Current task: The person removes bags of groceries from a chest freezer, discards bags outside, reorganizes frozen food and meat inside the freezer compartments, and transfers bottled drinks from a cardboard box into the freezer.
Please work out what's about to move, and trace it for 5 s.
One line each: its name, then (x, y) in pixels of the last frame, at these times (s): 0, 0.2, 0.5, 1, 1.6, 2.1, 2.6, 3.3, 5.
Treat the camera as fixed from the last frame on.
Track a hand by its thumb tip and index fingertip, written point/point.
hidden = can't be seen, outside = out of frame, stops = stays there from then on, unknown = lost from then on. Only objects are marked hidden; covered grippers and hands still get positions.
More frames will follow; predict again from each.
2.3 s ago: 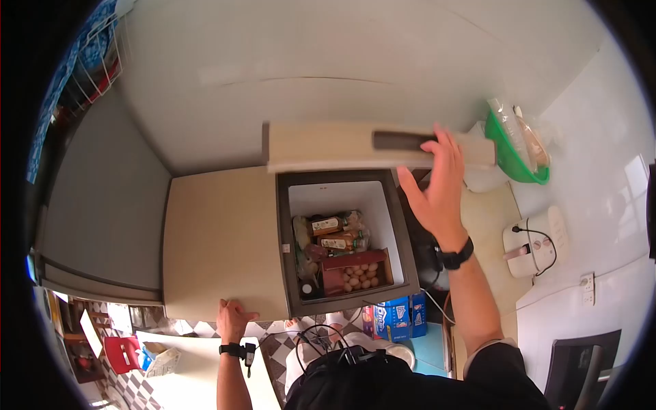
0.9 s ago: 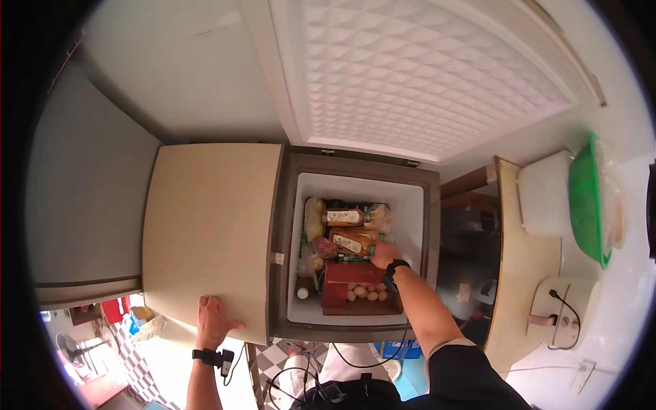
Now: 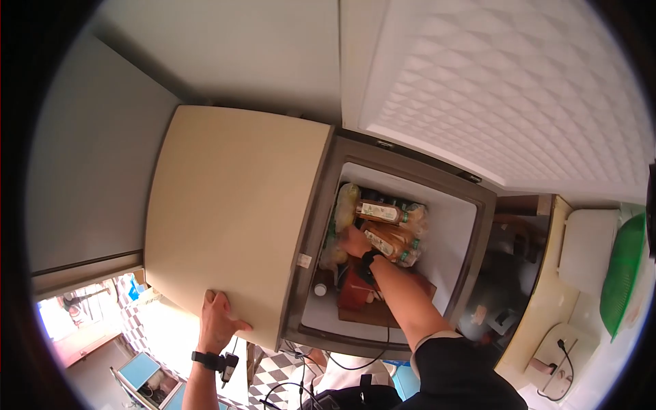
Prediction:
clear plastic bag of pale food: (416, 218) (416, 218) (416, 218) (416, 218) (416, 218) (414, 223) (423, 239) (431, 299) (189, 405)
left hand: (249, 330)/(228, 312) (249, 330)/(227, 311) (250, 331)/(228, 311) (249, 331)/(226, 311) (250, 333)/(227, 312) (251, 332)/(226, 312) (249, 330)/(226, 312) (240, 331)/(226, 320) outside
right hand: (339, 243)/(345, 228) (333, 224)/(341, 215) (331, 223)/(335, 225) (395, 222)/(399, 221) (386, 237)/(392, 242) (404, 242)/(406, 229) (439, 232)/(438, 226) (459, 353)/(465, 341) outside

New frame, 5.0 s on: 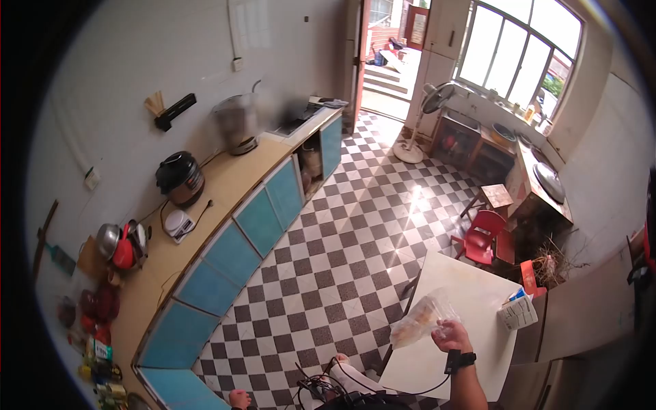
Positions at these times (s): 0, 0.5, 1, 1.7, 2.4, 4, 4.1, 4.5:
clear plastic bag of pale food: (418, 321) hidden hidden (411, 128) (409, 92) (370, 66) (364, 63) hidden

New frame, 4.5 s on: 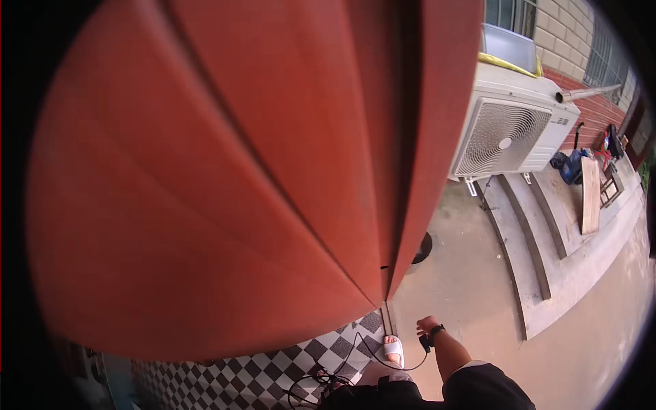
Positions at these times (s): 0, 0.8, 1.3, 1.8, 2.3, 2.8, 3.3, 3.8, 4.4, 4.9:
left hand: (289, 399)/(292, 400) outside outside outside (148, 404)/(150, 404) (140, 398)/(141, 397) (124, 396)/(125, 396) (126, 399)/(127, 399) outside outside
right hand: (417, 324)/(416, 326) (266, 376)/(270, 371) (182, 377)/(183, 376) (154, 355)/(155, 355) (131, 346)/(131, 347) (123, 344)/(123, 344) (114, 345)/(115, 345) (109, 359)/(110, 359) (106, 389)/(107, 389) outside

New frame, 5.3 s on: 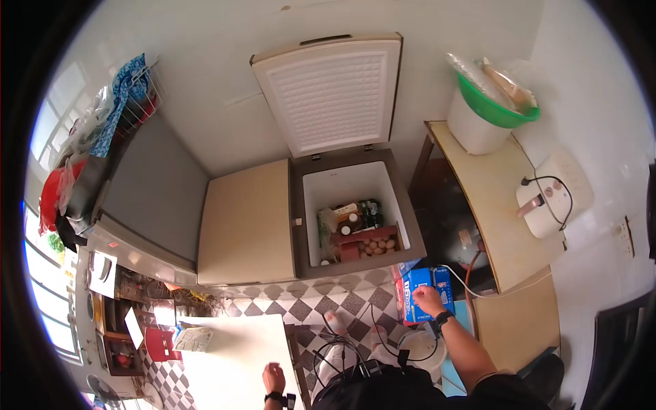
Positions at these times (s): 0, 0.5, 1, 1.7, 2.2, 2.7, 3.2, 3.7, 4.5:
left hand: (277, 367)/(278, 366) (269, 269)/(268, 266) (275, 252)/(274, 256) (270, 250)/(270, 255) stops
right hand: (414, 294)/(414, 295) (402, 267)/(404, 266) (373, 222)/(373, 221) (359, 232)/(362, 232) (327, 259)/(329, 258) (322, 215)/(319, 216) (329, 256)/(327, 253) (324, 220)/(319, 221) (323, 214)/(319, 215)

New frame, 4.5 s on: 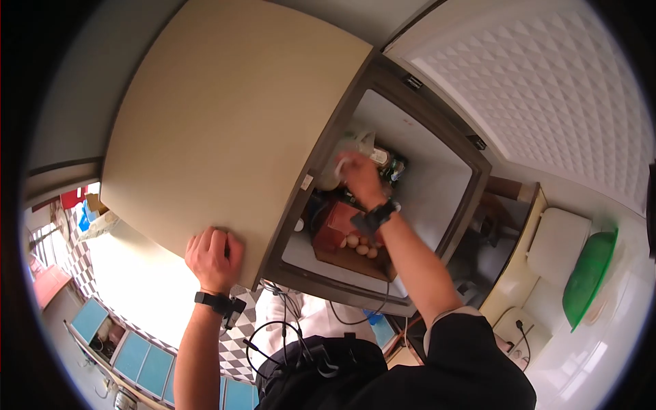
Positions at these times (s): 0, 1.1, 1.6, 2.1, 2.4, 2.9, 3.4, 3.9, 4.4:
green-printed plastic bag of vegetables: (345, 161) (340, 146) (350, 160) (382, 202) (308, 236) (176, 153) (134, 182) (139, 209) (124, 254)
left hand: (228, 235)/(225, 245) (229, 237)/(227, 248) (229, 238)/(227, 248) (228, 242)/(225, 251) (235, 277)/(193, 242) (108, 181)/(115, 169) (77, 226)/(68, 192) unknown
right hand: (346, 165)/(340, 160) (338, 147)/(336, 156) (388, 161)/(380, 166) (482, 173)/(480, 193) (613, 237)/(620, 330) (117, 66)/(107, 68) unknown

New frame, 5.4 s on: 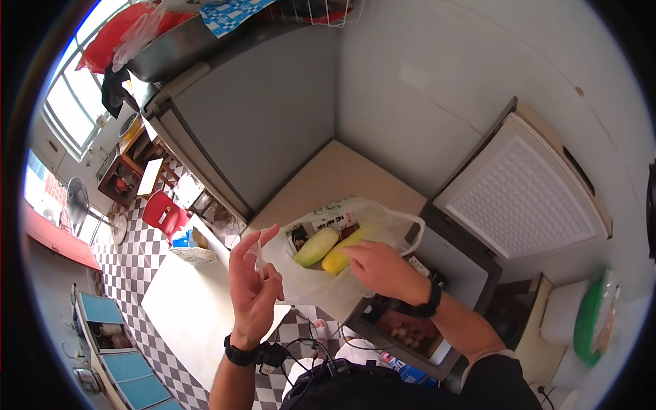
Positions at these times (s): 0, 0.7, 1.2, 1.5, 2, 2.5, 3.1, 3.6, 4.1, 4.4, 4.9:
green-printed plastic bag of vegetables: (333, 254) (307, 250) (296, 257) (284, 261) (279, 269) (311, 276) (378, 285) (390, 285) (383, 290) (359, 291) (323, 335)
white and black food packet: (323, 225) (298, 234) (349, 230) (369, 249) (353, 268) (378, 327) (500, 393) (516, 384) (534, 393) (534, 393) hidden
left hand: (276, 274)/(256, 230) (258, 270)/(245, 230) (260, 279)/(252, 241) (271, 288)/(269, 250) (264, 300)/(261, 264) (273, 297)/(268, 260) (355, 286)/(361, 251) (347, 281)/(339, 249) (304, 309)/(290, 267) (293, 330)/(275, 286) (313, 312)/(252, 252)
right hand: (353, 267)/(341, 259) (301, 222)/(301, 216) (371, 235)/(366, 230) (408, 233)/(400, 229) (401, 245)/(389, 239) (419, 312)/(419, 298) (500, 393)/(498, 394) (529, 382)/(529, 383) (485, 315)/(490, 304) (416, 262)/(413, 248) (313, 317)/(301, 275)

